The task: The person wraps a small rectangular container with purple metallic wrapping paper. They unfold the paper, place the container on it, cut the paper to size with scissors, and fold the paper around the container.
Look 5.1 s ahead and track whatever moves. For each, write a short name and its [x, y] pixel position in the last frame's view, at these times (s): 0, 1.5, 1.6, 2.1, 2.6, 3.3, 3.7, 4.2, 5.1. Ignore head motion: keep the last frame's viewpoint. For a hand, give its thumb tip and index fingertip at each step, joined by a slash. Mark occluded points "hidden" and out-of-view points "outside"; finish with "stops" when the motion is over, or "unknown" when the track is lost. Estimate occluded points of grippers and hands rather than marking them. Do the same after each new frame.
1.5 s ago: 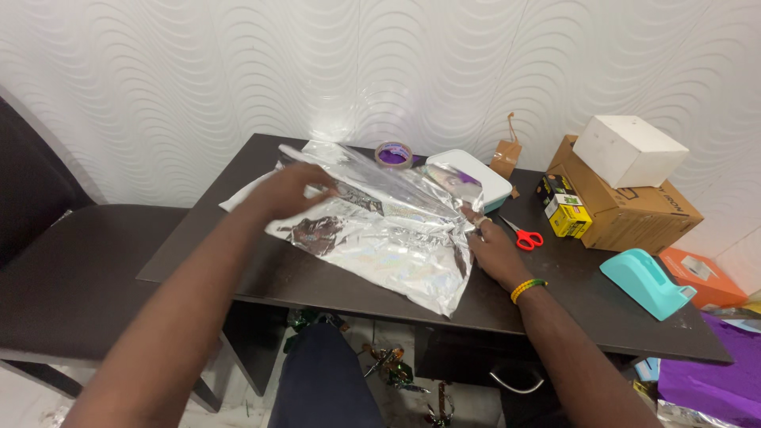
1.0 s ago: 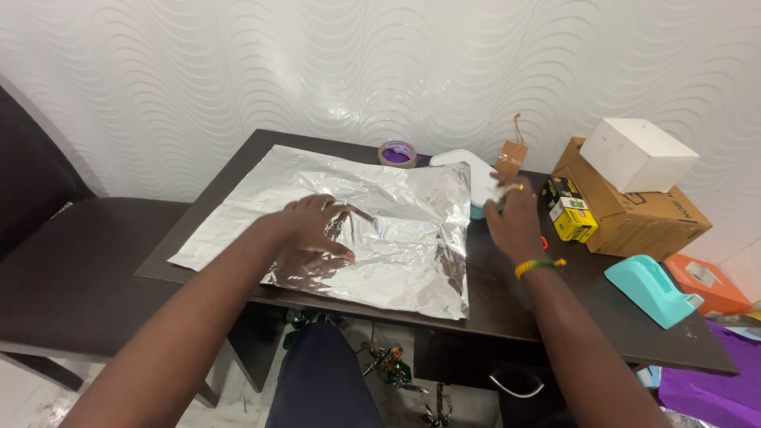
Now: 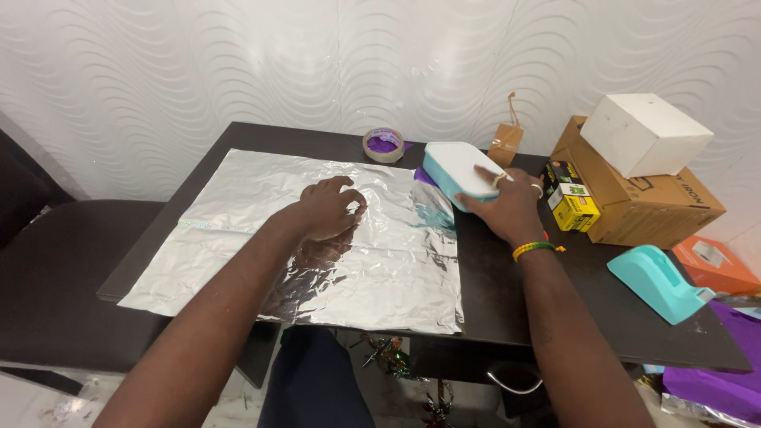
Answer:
purple and silver metallic wrapping paper: [312, 240] [353, 246] stops
teal container with white lid: [464, 174] [364, 219] [365, 219] [364, 220] stops
left hand: [360, 221]/[364, 206] [335, 213]/[329, 177] [335, 214]/[330, 179] [336, 215]/[329, 178] [336, 214]/[328, 177] [322, 195]/[321, 175] [258, 191]/[257, 180] [249, 221]/[218, 219] [248, 213]/[226, 213]
right hand: [461, 202]/[481, 170] [406, 214]/[400, 204] [408, 221]/[402, 212] [408, 237]/[404, 220] [410, 237]/[403, 221] [410, 233]/[406, 224] [414, 220]/[406, 208] [366, 275]/[363, 235] [368, 274]/[364, 240]

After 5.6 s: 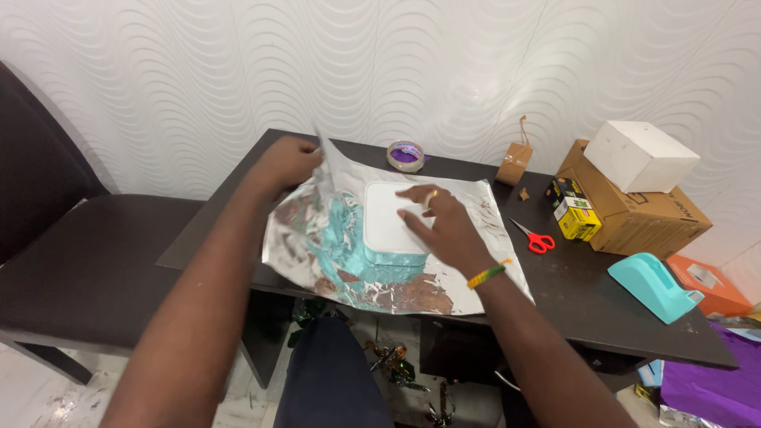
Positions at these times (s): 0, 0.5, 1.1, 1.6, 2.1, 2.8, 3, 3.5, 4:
purple and silver metallic wrapping paper: [386, 238] [412, 236] [420, 237] [421, 240] [418, 243] [426, 242] [420, 239] [414, 235] [413, 234]
left hand: [320, 157]/[318, 166] [432, 170]/[426, 179] [401, 198]/[405, 190] [419, 221]/[427, 197] [430, 235]/[441, 201] [433, 219]/[426, 198] [422, 219]/[409, 198] [422, 220]/[399, 196] [435, 220]/[435, 208]
right hand: [399, 216]/[401, 198] [415, 193]/[426, 164] [432, 240]/[431, 218] [434, 253]/[441, 227] [446, 252]/[442, 251] [445, 256]/[449, 238] [464, 244]/[460, 231] [445, 244]/[450, 217] [445, 254]/[449, 228]

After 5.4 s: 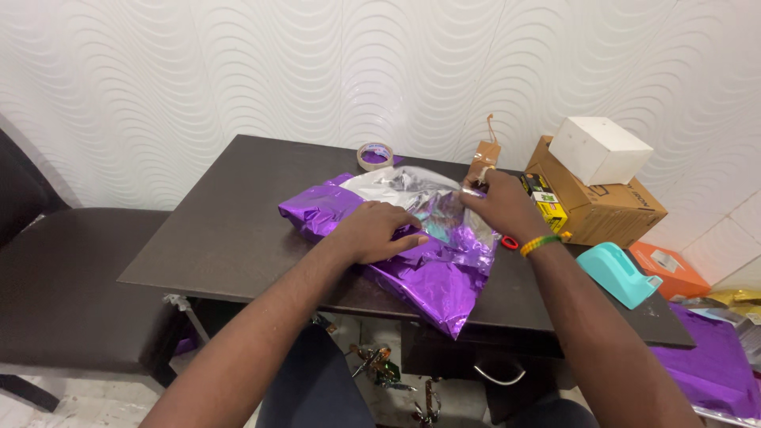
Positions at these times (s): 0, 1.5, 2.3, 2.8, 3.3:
purple and silver metallic wrapping paper: [398, 238] [377, 242] [373, 239] [379, 238] [385, 226]
left hand: [424, 241]/[416, 227] [362, 231]/[374, 175] [308, 228]/[318, 204] [355, 260]/[369, 229] [370, 249]/[377, 228]
right hand: [460, 197]/[470, 189] [415, 276]/[410, 256] [422, 282]/[426, 270] [430, 282]/[435, 274] [434, 257]/[432, 244]

